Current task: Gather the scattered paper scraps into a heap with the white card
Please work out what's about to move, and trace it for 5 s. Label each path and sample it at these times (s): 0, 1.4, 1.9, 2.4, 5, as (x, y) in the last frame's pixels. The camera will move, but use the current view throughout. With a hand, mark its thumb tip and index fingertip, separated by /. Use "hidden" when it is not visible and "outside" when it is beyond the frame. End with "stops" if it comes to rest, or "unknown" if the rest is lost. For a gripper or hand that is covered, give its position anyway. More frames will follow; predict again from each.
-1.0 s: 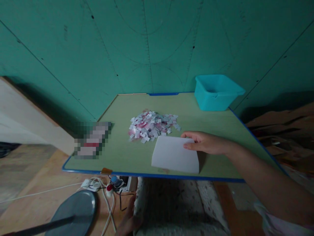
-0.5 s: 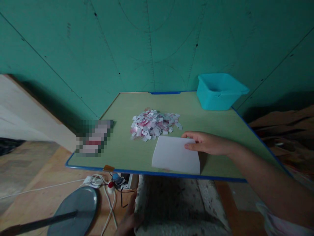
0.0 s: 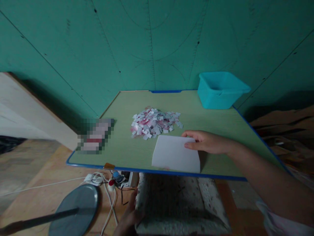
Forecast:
white card: (176, 155) (176, 156) (177, 150) (188, 119) (195, 115)
right hand: (185, 147)/(181, 144) (186, 149)/(180, 146) (187, 143)/(182, 140) (199, 113)/(198, 111) (206, 113)/(205, 110)

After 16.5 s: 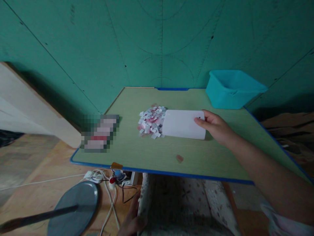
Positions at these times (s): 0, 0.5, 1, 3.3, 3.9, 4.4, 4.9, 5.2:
white card: (184, 124) (184, 124) (183, 126) (170, 145) (181, 152) (188, 134) (186, 138) (184, 142)
left hand: (143, 221)/(132, 195) (142, 219)/(129, 186) (142, 219)/(126, 188) unknown
right hand: (194, 119)/(193, 119) (194, 119)/(192, 118) (193, 120)/(190, 119) (182, 136)/(181, 135) (195, 136)/(191, 140) (202, 123)/(201, 122) (194, 132)/(193, 129) (195, 137)/(192, 134)

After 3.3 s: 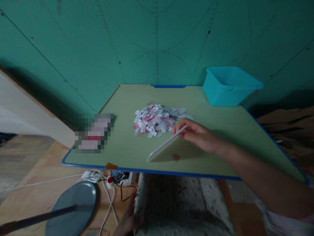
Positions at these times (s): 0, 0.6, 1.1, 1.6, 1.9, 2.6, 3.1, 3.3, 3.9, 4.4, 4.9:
white card: (166, 144) (177, 150) (185, 132) (182, 137) (181, 140) (178, 140) (176, 148) (175, 149) (174, 152) stops
small pink paper scrap: (176, 157) (176, 157) (176, 157) (176, 157) (176, 157) (176, 157) (176, 157) (176, 157) (173, 168) stops
right hand: (178, 135)/(178, 133) (192, 135)/(188, 139) (199, 121)/(198, 120) (191, 130)/(189, 127) (191, 135)/(189, 132) (190, 135)/(187, 133) (187, 141)/(184, 139) (186, 142)/(183, 140) (185, 144)/(184, 143) stops

